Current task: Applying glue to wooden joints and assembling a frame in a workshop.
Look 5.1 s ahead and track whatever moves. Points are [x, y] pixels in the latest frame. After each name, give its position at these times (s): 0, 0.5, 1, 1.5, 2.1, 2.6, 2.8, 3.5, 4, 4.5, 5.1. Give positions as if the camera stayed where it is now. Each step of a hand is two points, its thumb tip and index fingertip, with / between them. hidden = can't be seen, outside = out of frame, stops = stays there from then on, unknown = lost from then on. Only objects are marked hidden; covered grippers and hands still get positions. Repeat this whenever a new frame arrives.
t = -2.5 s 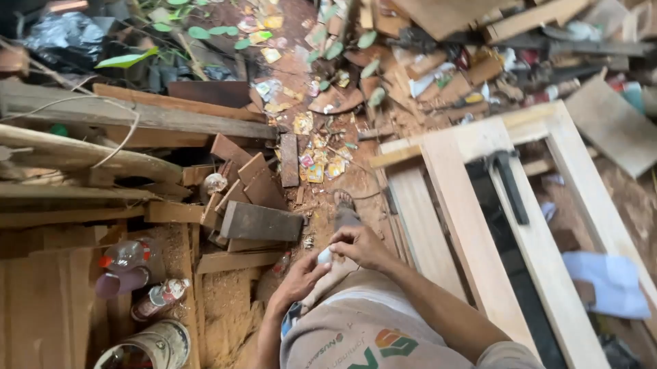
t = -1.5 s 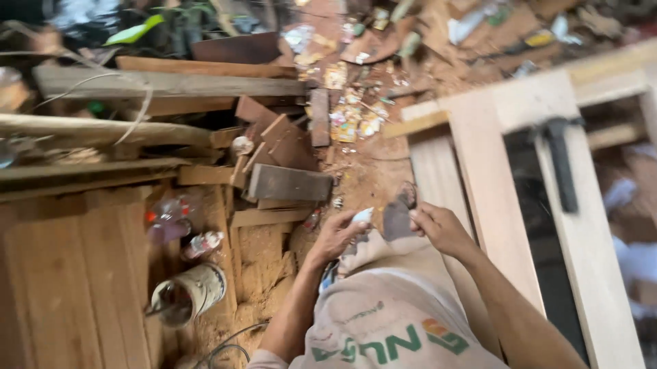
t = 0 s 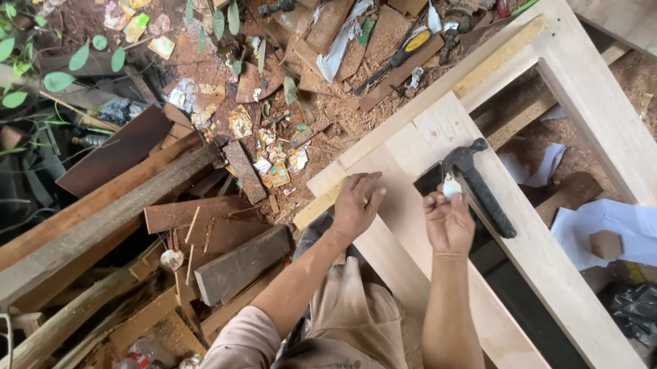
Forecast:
small white glue bottle with orange label: [451, 188] [445, 131] [432, 111] [434, 110] [429, 99] [422, 101] [425, 103] [426, 99] [435, 104] [449, 112] outside
left hand: [382, 191]/[379, 175] [371, 148]/[365, 140] [372, 145]/[368, 136] [373, 144]/[370, 136] [373, 145]/[369, 137] [372, 143]/[368, 135] [372, 144]/[368, 136] [372, 145]/[369, 136] stops
right hand: [459, 194]/[461, 185] [450, 133]/[451, 128] [436, 118]/[445, 116] [437, 118]/[443, 115] [426, 109]/[437, 99] [419, 111]/[429, 105] [419, 110]/[430, 106] [424, 109]/[432, 103] [428, 116]/[439, 111] [446, 118]/[450, 116] [420, 33]/[414, 48]

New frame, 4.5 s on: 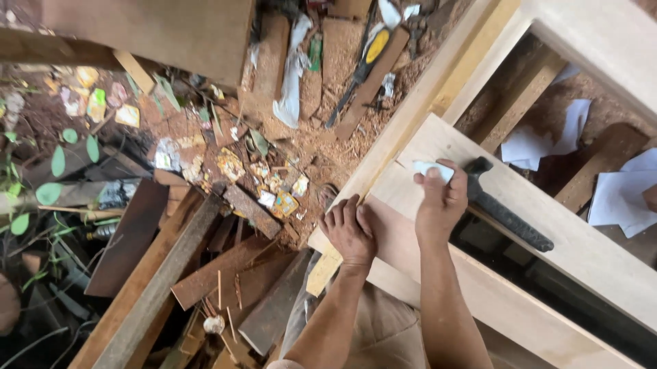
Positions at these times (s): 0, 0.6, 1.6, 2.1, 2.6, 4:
small white glue bottle with orange label: [434, 171] [338, 35] hidden hidden hidden hidden
left hand: [363, 209]/[358, 197] [362, 211]/[358, 200] [395, 248]/[386, 242] unknown
right hand: [433, 168]/[438, 162] [370, 86]/[370, 95] [426, 355]/[421, 359] outside outside outside

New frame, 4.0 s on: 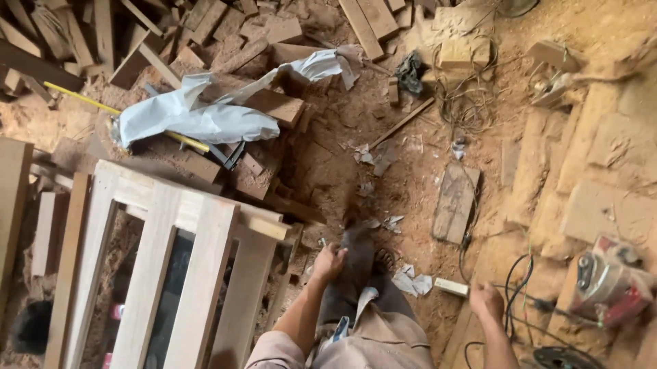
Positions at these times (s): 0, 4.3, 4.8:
left hand: [345, 249]/[340, 247] [405, 362]/outside unknown
right hand: [477, 284]/[476, 294] outside outside

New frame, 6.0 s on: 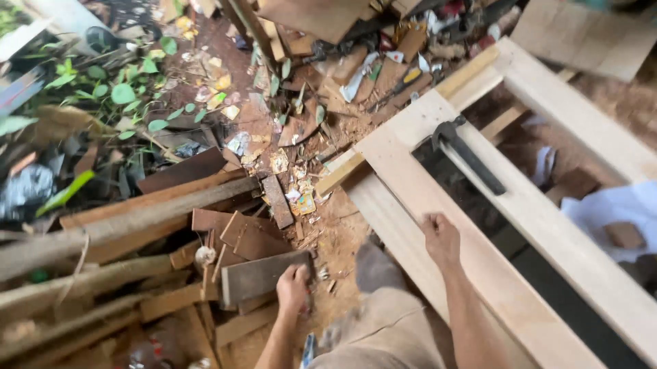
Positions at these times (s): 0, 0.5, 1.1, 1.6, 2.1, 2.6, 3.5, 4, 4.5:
left hand: [303, 263]/[305, 267] [361, 112]/[364, 118] [388, 87]/[399, 93] [389, 92]/[399, 95] [390, 93]/[400, 94] [390, 93]/[400, 94] [394, 99]/[401, 97] [398, 101]/[401, 96] [392, 95]/[398, 97]
right hand: [423, 210]/[425, 218] [406, 123]/[408, 125] [402, 106]/[402, 103] [399, 104]/[403, 100] [389, 106]/[403, 98] [387, 108]/[400, 100] [395, 105]/[403, 97] [396, 107]/[403, 98] [400, 111]/[402, 93]

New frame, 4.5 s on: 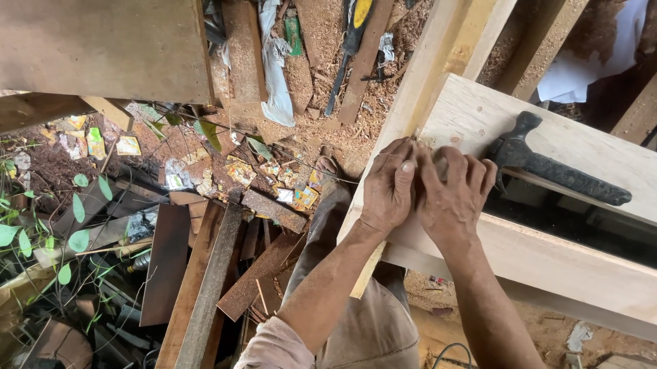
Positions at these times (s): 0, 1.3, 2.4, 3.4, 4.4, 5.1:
right hand: [430, 171]/[421, 144] [432, 169]/[425, 145] [423, 187]/[425, 153] [420, 198]/[427, 169] [427, 174]/[427, 143] [426, 188]/[429, 155]

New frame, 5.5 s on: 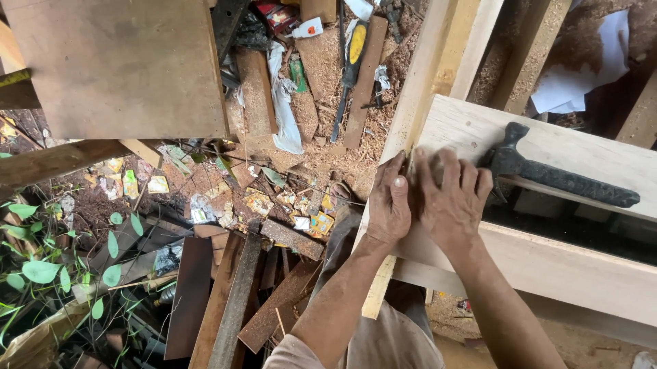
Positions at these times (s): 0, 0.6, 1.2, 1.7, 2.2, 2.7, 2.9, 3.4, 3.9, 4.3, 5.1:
small white glue bottle with orange label: [358, 7] [358, 7] [358, 7] [358, 7] [358, 7] [358, 7] [373, 2] [376, 58] [383, 180] [391, 211] outside
left hand: [399, 176]/[405, 149] [401, 176]/[408, 153] [399, 175]/[409, 151] [398, 168]/[402, 161] [352, 63]/[355, 41] [340, 15]/[357, 7] [345, 8]/[356, 1] [349, 54]/[338, 54] [365, 181]/[363, 173] [399, 242]/[374, 212] outside
right hand: [426, 176]/[420, 150] [426, 203]/[417, 180] [417, 227]/[412, 209] [445, 209]/[448, 218] [532, 88]/[542, 71] [516, 91]/[523, 98] [515, 91]/[522, 97] [543, 88]/[549, 78] [414, 173]/[393, 156] [403, 197]/[400, 203] [297, 332]/[291, 335]

